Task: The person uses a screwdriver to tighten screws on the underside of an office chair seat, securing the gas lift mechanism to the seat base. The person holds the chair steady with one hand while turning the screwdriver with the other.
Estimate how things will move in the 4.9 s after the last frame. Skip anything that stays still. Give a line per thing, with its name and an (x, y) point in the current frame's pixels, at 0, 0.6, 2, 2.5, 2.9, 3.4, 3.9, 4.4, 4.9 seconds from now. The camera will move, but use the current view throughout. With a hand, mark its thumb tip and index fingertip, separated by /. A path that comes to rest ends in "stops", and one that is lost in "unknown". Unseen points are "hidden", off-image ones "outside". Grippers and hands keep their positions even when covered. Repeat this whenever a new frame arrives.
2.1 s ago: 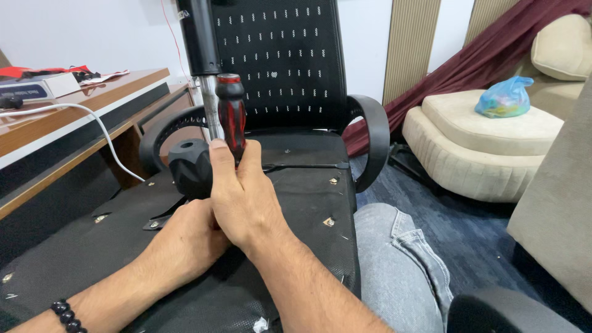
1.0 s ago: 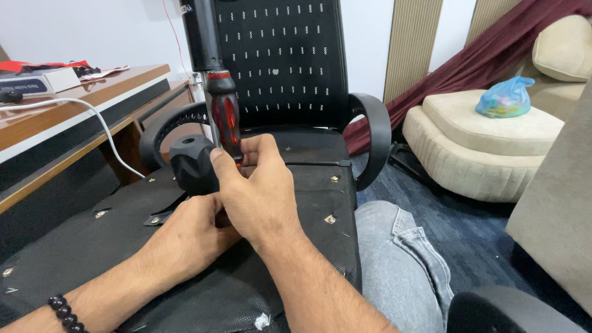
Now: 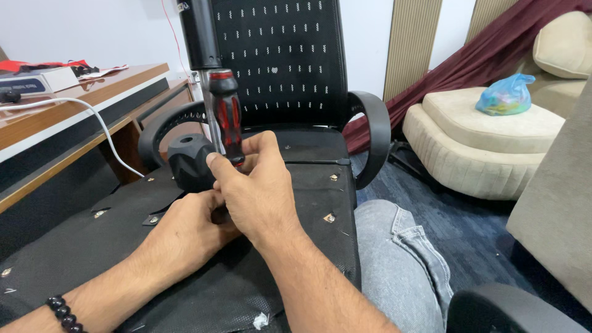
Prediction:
red and black screwdriver: (228, 123) (216, 123) (224, 126) (240, 127) (202, 135) (194, 129) (198, 129) (198, 126) (205, 123)
left hand: (249, 223)/(235, 227) (250, 222)/(238, 221) (250, 225)/(240, 224) (250, 221)/(243, 217) (242, 221)/(228, 232) (230, 225)/(218, 235) (232, 228)/(221, 236) (234, 223)/(223, 232) (237, 225)/(226, 232)
right hand: (216, 160)/(234, 153) (212, 158)/(228, 151) (217, 155)/(229, 156) (230, 149)/(229, 146) (199, 169)/(209, 162) (194, 161)/(212, 155) (198, 162)/(211, 161) (197, 159)/(214, 157) (203, 155)/(220, 150)

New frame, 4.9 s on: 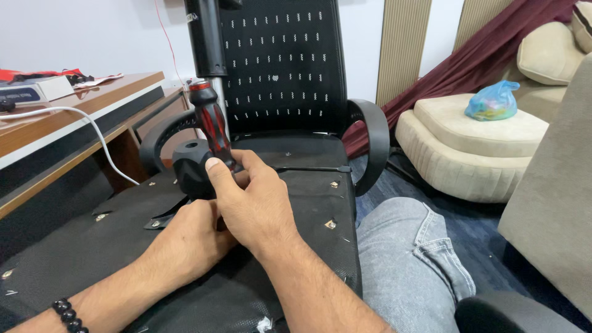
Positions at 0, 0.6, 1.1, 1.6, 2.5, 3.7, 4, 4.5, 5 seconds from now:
red and black screwdriver: (214, 131) (220, 130) (216, 129) (208, 131) (245, 128) (203, 115) (203, 100) (217, 99) (247, 94)
black office chair with gas lift and tension knob: (225, 263) (225, 261) (224, 261) (216, 261) (213, 260) (199, 249) (203, 244) (210, 246) (208, 250)
left hand: (244, 233)/(233, 240) (246, 229)/(238, 227) (250, 227)/(242, 227) (239, 228)/(235, 226) (245, 224)/(240, 225) (202, 189)/(197, 195) (208, 193)/(209, 192) (223, 203)/(210, 211) (174, 193)/(182, 208)
right hand: (213, 164)/(227, 158) (217, 160)/(229, 156) (214, 161)/(229, 155) (205, 163)/(221, 157) (233, 155)/(241, 157) (199, 129)/(194, 148) (200, 109)/(189, 138) (219, 118)/(210, 147) (246, 123)/(250, 124)

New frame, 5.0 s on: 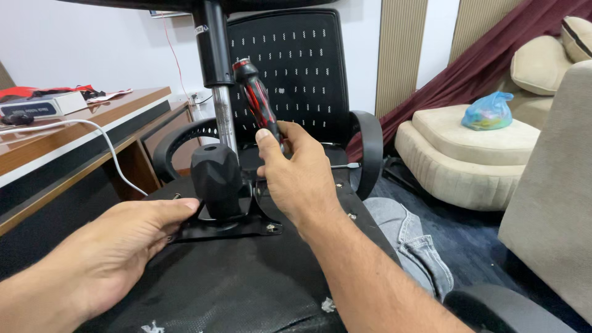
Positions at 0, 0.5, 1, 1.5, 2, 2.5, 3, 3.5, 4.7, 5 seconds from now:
red and black screwdriver: (262, 108) (260, 125) (262, 124) (265, 132) (264, 131) (260, 131) (266, 131) (265, 133) (250, 139) (258, 137)
black office chair with gas lift and tension knob: (224, 252) (227, 256) (234, 260) (232, 264) (239, 263) (240, 264) stops
left hand: (194, 198)/(200, 213) (260, 227)/(275, 214) (266, 220)/(269, 227) (281, 216)/(276, 222) (281, 216)/(271, 222) (279, 220)/(270, 222) (272, 225)/(264, 229) (278, 225)/(272, 225) (277, 225)/(270, 214) (277, 226)/(266, 226)
right hand: (262, 133)/(264, 135) (254, 152)/(267, 136) (256, 156)/(271, 138) (255, 160)/(270, 154) (258, 159)/(274, 152) (255, 160)/(276, 152) (260, 156)/(265, 160) (252, 164)/(272, 157) (263, 185)/(267, 185) (265, 188)/(271, 192)

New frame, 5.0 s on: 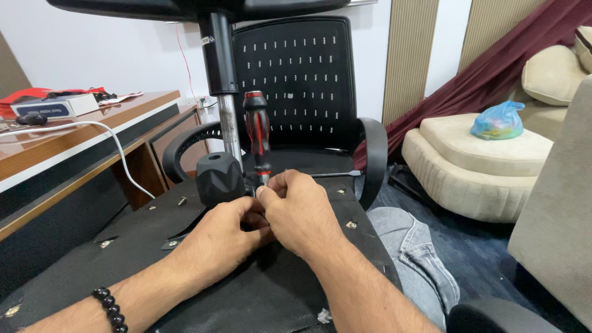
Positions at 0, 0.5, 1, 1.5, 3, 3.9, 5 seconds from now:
red and black screwdriver: (259, 141) (280, 140) (261, 141) (275, 141) (303, 150) (307, 151) (271, 143)
left hand: (275, 230)/(265, 230) (277, 227)/(269, 224) (281, 232)/(269, 216) (279, 228)/(276, 218) (277, 228)/(272, 223) (280, 229)/(274, 226) (278, 223)/(276, 222)
right hand: (265, 192)/(271, 196) (263, 189)/(276, 192) (266, 190)/(273, 192) (267, 192)/(275, 195) (279, 190)/(285, 192) (280, 196)/(285, 194) (269, 199)/(274, 197)

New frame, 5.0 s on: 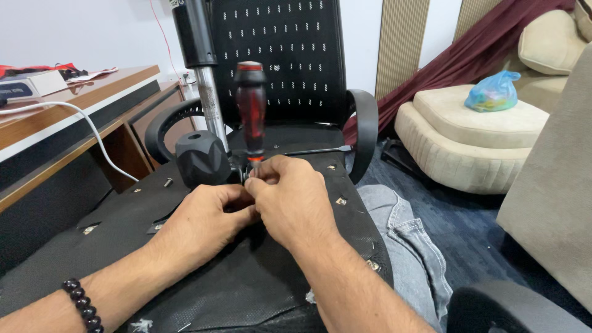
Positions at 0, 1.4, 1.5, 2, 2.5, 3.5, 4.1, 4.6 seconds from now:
red and black screwdriver: (253, 120) (248, 121) (244, 120) (243, 121) (236, 124) (241, 123) (253, 121) (286, 129)
left hand: (264, 207)/(263, 205) (254, 209)/(258, 213) (253, 210)/(255, 214) (251, 213)/(250, 212) (257, 209)/(256, 216) (253, 212)/(257, 215) (259, 209)/(262, 206) (259, 211)/(258, 215)
right hand: (253, 183)/(259, 179) (248, 176)/(245, 183) (250, 181)/(247, 188) (251, 182)/(247, 186) (241, 186)/(258, 195) (241, 179)/(246, 178) (250, 182)/(262, 190) (250, 136)/(281, 140)

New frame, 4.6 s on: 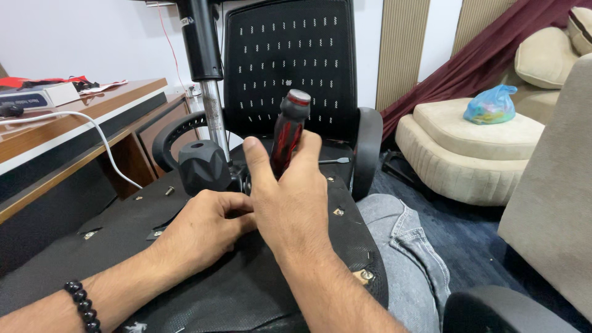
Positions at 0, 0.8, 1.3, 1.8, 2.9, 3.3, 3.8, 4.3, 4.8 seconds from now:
red and black screwdriver: (287, 139) (264, 114) (219, 119) (202, 131) (227, 116) (233, 120) (238, 119) (226, 116) (235, 119)
left hand: (260, 217)/(259, 221) (268, 221)/(258, 219) (261, 219)/(253, 222) (257, 223)/(242, 232) (261, 220)/(248, 221) (264, 214)/(253, 214) (265, 213)/(255, 219) (259, 216)/(247, 219) (263, 215)/(252, 215)
right hand: (253, 144)/(282, 149) (257, 123)/(262, 138) (204, 107)/(203, 160) (235, 112)/(208, 174) (240, 103)/(232, 142) (255, 104)/(229, 158) (262, 102)/(233, 153) (239, 103)/(229, 149) (255, 104)/(239, 159)

